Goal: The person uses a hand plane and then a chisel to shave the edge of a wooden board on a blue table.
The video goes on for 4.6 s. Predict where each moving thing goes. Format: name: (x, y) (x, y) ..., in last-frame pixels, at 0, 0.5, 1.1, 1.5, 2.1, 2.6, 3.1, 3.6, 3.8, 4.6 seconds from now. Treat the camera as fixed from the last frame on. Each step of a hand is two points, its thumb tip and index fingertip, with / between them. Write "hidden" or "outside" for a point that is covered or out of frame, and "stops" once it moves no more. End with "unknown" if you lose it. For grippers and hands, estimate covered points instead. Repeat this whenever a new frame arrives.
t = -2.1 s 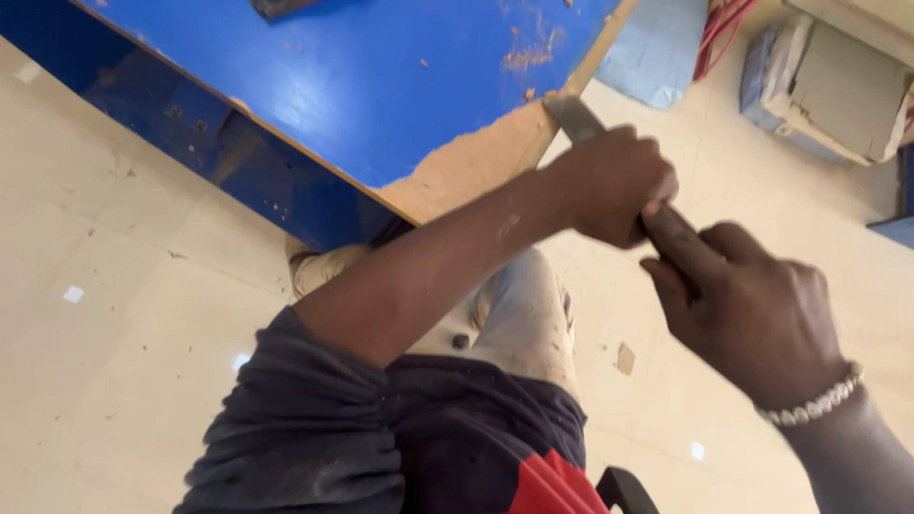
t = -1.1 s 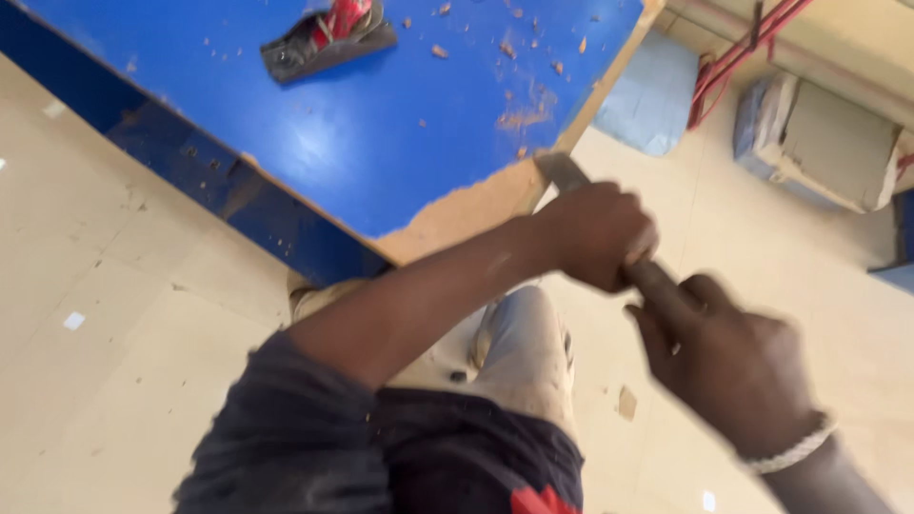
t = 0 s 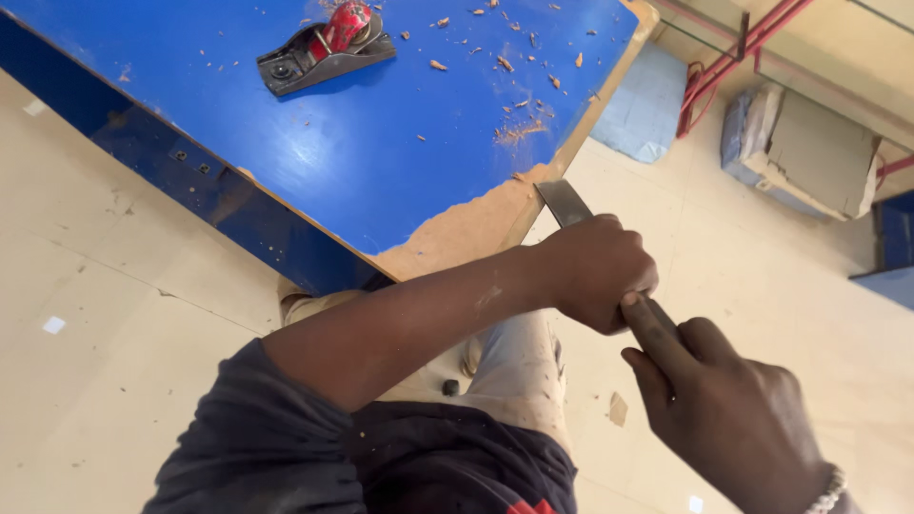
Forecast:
wide steel chisel with dark handle: (574, 213) (568, 227) (548, 213) (530, 173) (557, 231) (562, 234) (553, 236) (540, 257) (541, 246) (532, 212)
left hand: (621, 301)/(612, 289) (641, 323)/(626, 312) (624, 295)/(607, 289) (592, 269)/(578, 258) (648, 343)/(648, 313) (636, 334)/(629, 307) (637, 342)/(633, 321) (618, 340)/(633, 316) (620, 337)/(622, 315) (609, 307)/(609, 288)
right hand: (628, 342)/(624, 275) (657, 364)/(667, 318) (650, 334)/(665, 300) (609, 301)/(618, 263) (644, 344)/(658, 308) (636, 340)/(649, 307) (634, 352)/(646, 319) (620, 352)/(629, 317) (625, 353)/(632, 315) (606, 318)/(621, 288)

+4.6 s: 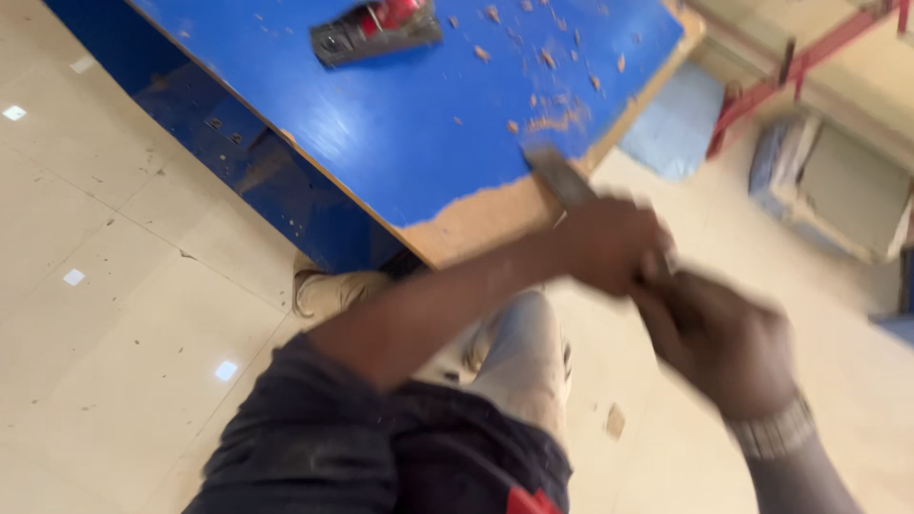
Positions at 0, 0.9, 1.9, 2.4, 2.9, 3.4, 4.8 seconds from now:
wide steel chisel with dark handle: (574, 191) (590, 200) (593, 180) (598, 186) (597, 197) (584, 189) (587, 233)
left hand: (639, 291)/(641, 273) (706, 301)/(694, 273) (702, 258)/(689, 242) (690, 254)/(689, 238) (708, 267)/(723, 244) (673, 294)/(680, 232) (556, 329)/(562, 204)
right hand: (641, 299)/(659, 271) (847, 372)/(772, 333) (884, 333)/(769, 328) (852, 309)/(824, 265) (773, 245)/(774, 242) (661, 296)/(697, 228) (638, 315)/(637, 277)

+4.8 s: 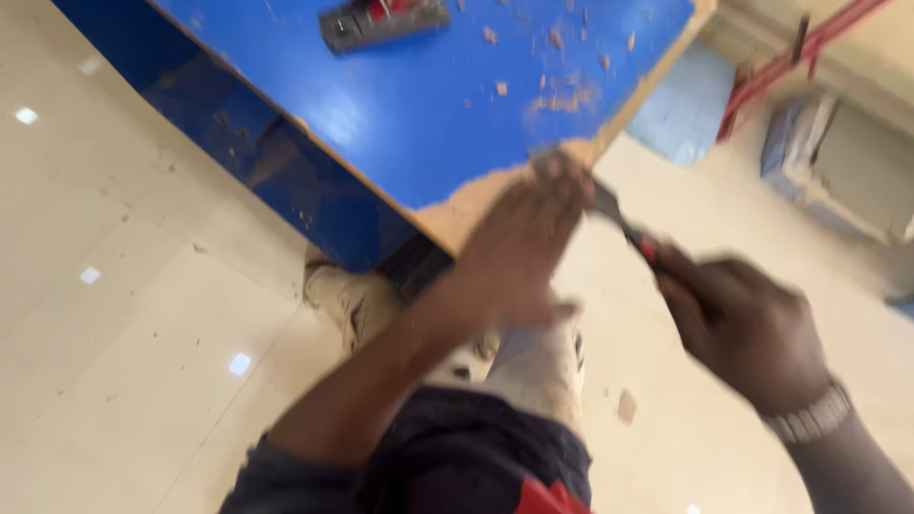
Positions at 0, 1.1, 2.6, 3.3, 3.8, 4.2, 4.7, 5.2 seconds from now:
wide steel chisel with dark handle: (606, 204) (618, 194) (633, 194) (626, 180) (635, 185) (632, 193) (634, 174) (646, 188)
left hand: (577, 302)/(579, 177) (589, 283)/(587, 153) (591, 287)/(597, 159) (591, 267)/(599, 143) (592, 274)/(602, 147) (592, 277)/(610, 151) (596, 252)/(613, 129) (600, 273)/(619, 151)
right hand: (659, 283)/(658, 244) (659, 266)/(651, 218) (674, 279)/(666, 221) (663, 261)/(656, 205) (671, 275)/(665, 218) (673, 276)/(666, 221) (667, 263)/(664, 205) (678, 273)/(676, 211)

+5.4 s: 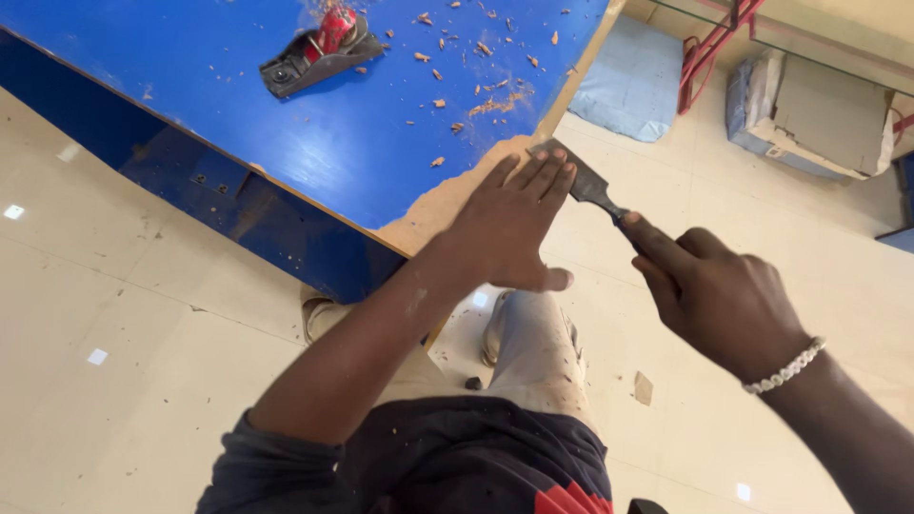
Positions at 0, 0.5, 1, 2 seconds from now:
wide steel chisel with dark handle: (594, 190) (585, 186) (585, 196) (561, 156)
left hand: (561, 279)/(560, 162) (562, 271)/(556, 162) (562, 275)/(557, 165) (538, 227)/(521, 123)
right hand: (638, 268)/(624, 216) (633, 260)/(617, 209) (636, 264)/(619, 215) (616, 215)/(607, 178)

